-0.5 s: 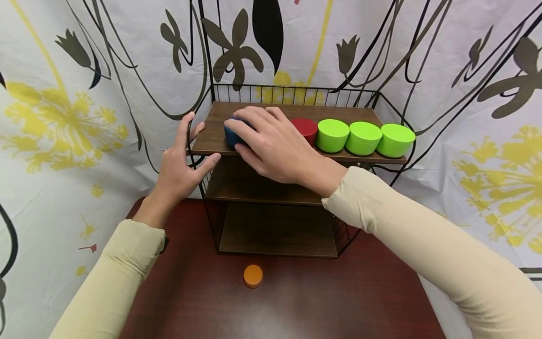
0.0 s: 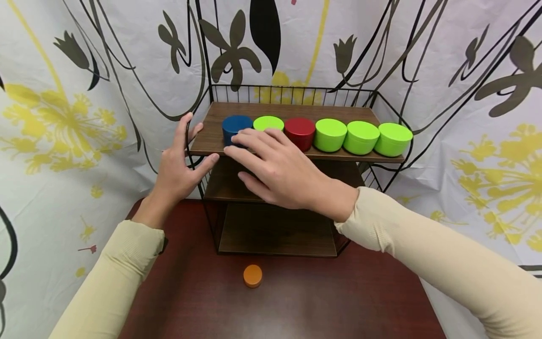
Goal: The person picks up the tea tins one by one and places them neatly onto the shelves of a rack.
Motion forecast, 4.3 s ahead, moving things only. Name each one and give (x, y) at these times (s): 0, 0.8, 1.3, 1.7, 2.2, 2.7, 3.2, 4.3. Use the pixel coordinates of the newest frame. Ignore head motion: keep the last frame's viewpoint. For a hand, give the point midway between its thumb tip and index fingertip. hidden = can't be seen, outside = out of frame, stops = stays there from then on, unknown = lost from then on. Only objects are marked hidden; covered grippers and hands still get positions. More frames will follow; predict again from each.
right hand: (237, 165) (248, 227) (249, 254) (251, 263) (251, 271) (250, 273) (250, 278) (248, 284)

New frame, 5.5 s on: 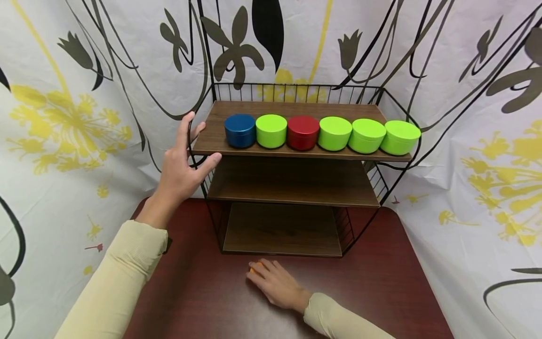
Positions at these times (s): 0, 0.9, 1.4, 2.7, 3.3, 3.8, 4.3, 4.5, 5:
orange round tea tin: (257, 272) (255, 255) (254, 252) (248, 230) (245, 221) (237, 210) (222, 193) (217, 182) (206, 155)
right hand: (257, 279) (255, 263) (254, 260) (247, 239) (244, 230) (234, 220) (218, 202) (213, 190) (200, 160)

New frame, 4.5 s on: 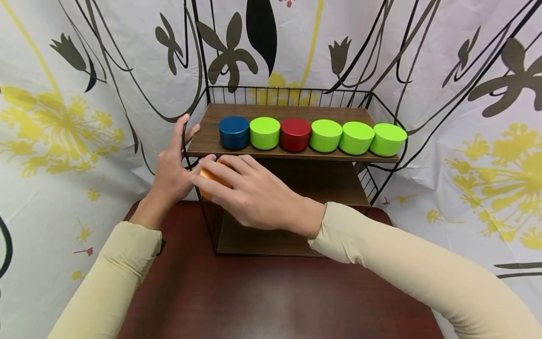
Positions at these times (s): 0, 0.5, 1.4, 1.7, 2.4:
orange round tea tin: (213, 182) (202, 155) (201, 130) stops
right hand: (208, 190) (195, 160) (191, 133) (193, 133) (195, 131)

